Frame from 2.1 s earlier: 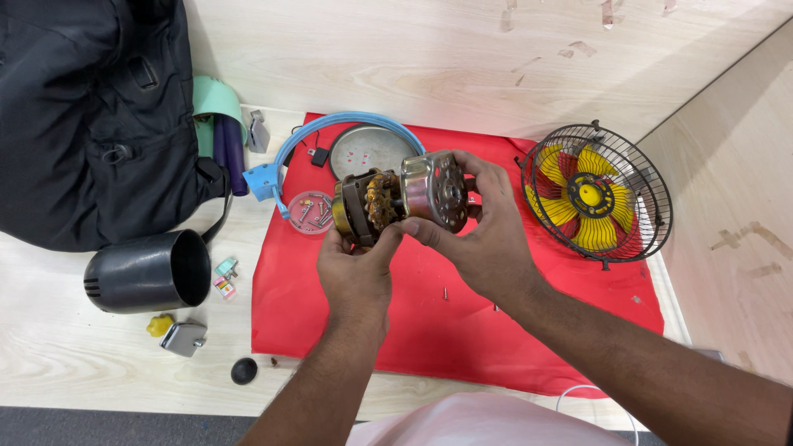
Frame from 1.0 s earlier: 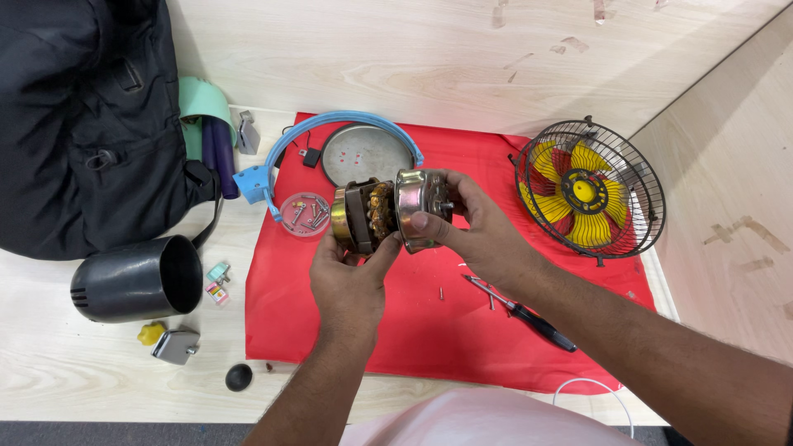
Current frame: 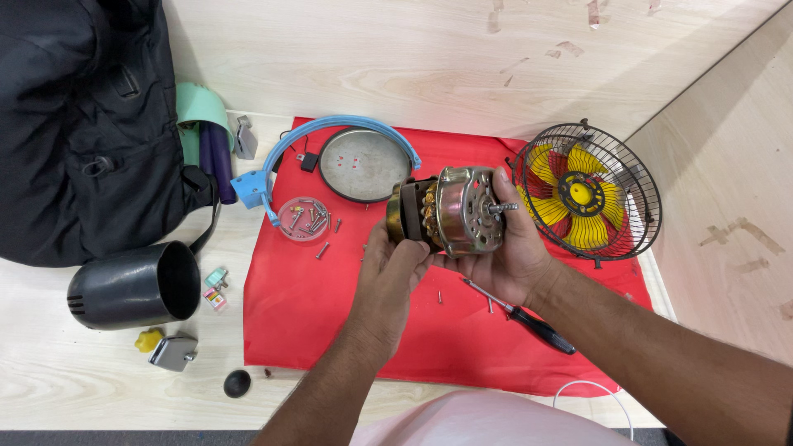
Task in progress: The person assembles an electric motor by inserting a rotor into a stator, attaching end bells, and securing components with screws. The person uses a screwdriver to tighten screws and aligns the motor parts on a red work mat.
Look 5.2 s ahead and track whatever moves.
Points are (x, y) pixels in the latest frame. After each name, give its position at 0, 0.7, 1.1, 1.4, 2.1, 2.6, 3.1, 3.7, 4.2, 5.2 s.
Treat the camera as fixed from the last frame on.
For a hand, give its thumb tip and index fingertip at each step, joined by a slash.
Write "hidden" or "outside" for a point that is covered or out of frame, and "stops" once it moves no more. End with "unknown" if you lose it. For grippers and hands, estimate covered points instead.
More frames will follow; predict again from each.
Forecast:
electric motor body with windings: (413, 214) (414, 211) (416, 200) (408, 201) (418, 205) (436, 203) (446, 200) (410, 186) (418, 171) (443, 213)
silver perforated motor end bell: (468, 211) (451, 217) (454, 208) (447, 206) (456, 208) (478, 206) (490, 199) (453, 177) (461, 174) (457, 210)
left hand: (432, 232)/(421, 214) (447, 224)/(415, 204) (458, 227)/(414, 198) (463, 231)/(394, 203) (400, 209)/(381, 180) (429, 224)/(407, 166) (522, 245)/(418, 144) (465, 208)/(403, 146) (442, 191)/(423, 163) (454, 219)/(451, 214)
right hand: (506, 171)/(439, 188) (495, 184)/(446, 184) (502, 172)/(441, 178) (526, 156)/(440, 169) (471, 241)/(449, 164) (495, 243)/(462, 156) (514, 235)/(477, 149) (581, 150)/(473, 113) (472, 187)/(437, 186) (483, 218)/(465, 174)

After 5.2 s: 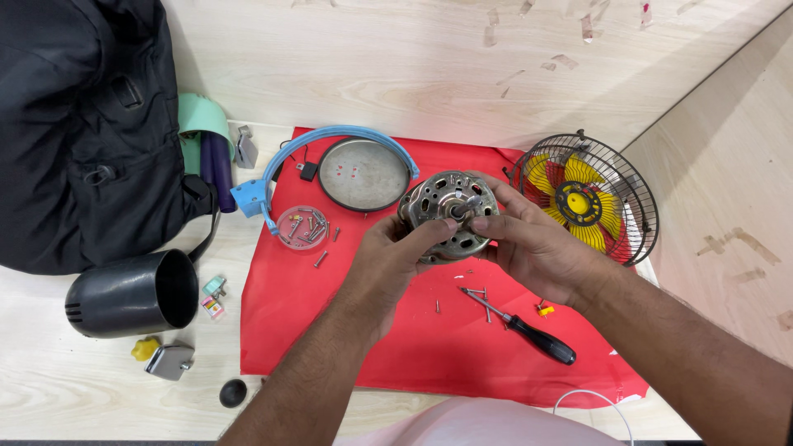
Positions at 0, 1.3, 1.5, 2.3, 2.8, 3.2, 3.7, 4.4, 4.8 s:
electric motor body with windings: (439, 217) (417, 228) (410, 235) (417, 244) (426, 233) (439, 234) (437, 238) stops
silver perforated motor end bell: (452, 214) (427, 227) (419, 232) (426, 243) (443, 232) (456, 231) (450, 237) stops
left hand: (448, 223)/(447, 218) (399, 213)/(407, 236) (392, 220)/(402, 244) (414, 243)/(414, 250) (435, 238)/(414, 236) (450, 243)/(425, 237) (439, 231)/(431, 237) (434, 238)/(421, 239) (438, 229)/(429, 240)
right hand: (477, 221)/(460, 179) (438, 238)/(428, 200) (429, 243)/(418, 205) (446, 248)/(427, 214) (474, 236)/(444, 221) (482, 235)/(453, 217) (478, 237)/(453, 221) (466, 247)/(446, 233) (473, 241)/(450, 234)

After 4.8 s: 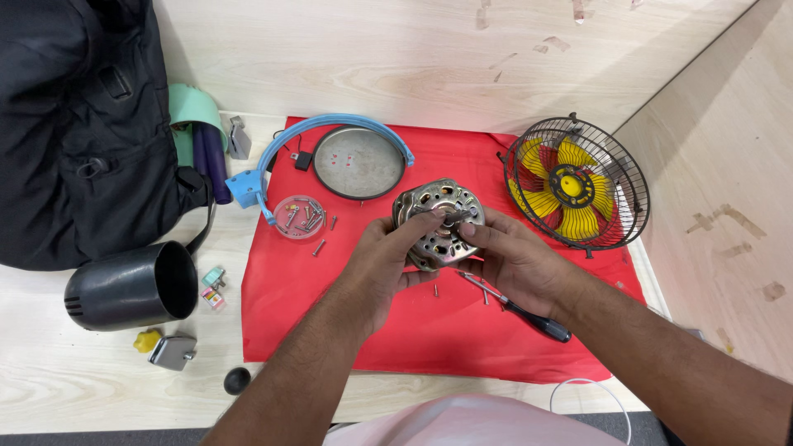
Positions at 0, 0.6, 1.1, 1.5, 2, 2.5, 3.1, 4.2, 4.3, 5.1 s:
electric motor body with windings: (431, 224) (426, 233) (395, 271) (384, 268) (376, 261) (376, 265) (387, 261) (396, 276) (397, 277) (391, 273)
silver perforated motor end bell: (444, 223) (439, 232) (407, 268) (395, 266) (387, 257) (387, 261) (398, 257) (408, 273) (410, 274) (402, 269)
black-handled screwdriver: (515, 308) (515, 308) (515, 308) (513, 294) (532, 263) (527, 266) (521, 273) (518, 282) stops
left hand: (434, 212)/(425, 223) (437, 221)/(409, 234) (396, 260)/(389, 270) (388, 258)/(388, 267) (376, 250)/(371, 263) (374, 255)/(376, 264) (388, 250)/(388, 260) (400, 265)/(386, 273) (400, 267)/(385, 273) (394, 261)/(384, 272)
right hand: (469, 223)/(445, 217) (478, 209)/(430, 220) (461, 297)/(470, 258) (522, 312)/(530, 279) (546, 294)/(553, 287) (536, 280)/(538, 295) (527, 301)/(544, 290) (520, 316)/(537, 299) stops

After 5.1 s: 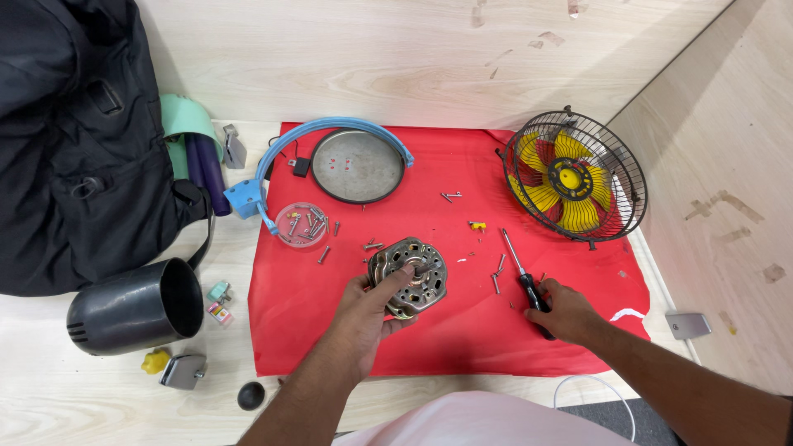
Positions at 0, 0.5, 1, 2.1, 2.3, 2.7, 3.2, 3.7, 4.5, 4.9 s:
electric motor body with windings: (403, 279) (390, 297) (392, 302) (393, 315) (394, 314) (392, 314) (394, 313) (396, 313) (396, 291) (390, 278)
silver perforated motor end bell: (414, 274) (400, 289) (403, 297) (406, 312) (408, 312) (406, 311) (409, 313) (411, 313) (411, 289) (403, 274)
left hand: (407, 267)/(395, 278) (392, 284)/(393, 295) (399, 290)/(386, 301) (410, 302)/(386, 315) (412, 302)/(380, 316) (411, 304)/(373, 317) (413, 308)/(375, 317) (415, 309)/(377, 318) (414, 280)/(377, 292) (401, 267)/(380, 279)
right hand: (528, 315)/(544, 296) (524, 314)/(541, 293) (495, 284)/(507, 263) (434, 307)/(424, 300) (431, 308)/(423, 302) (433, 311)/(422, 302) (438, 315)/(427, 306) (439, 316)/(429, 309) (484, 258)/(489, 252) (514, 294)/(519, 269)

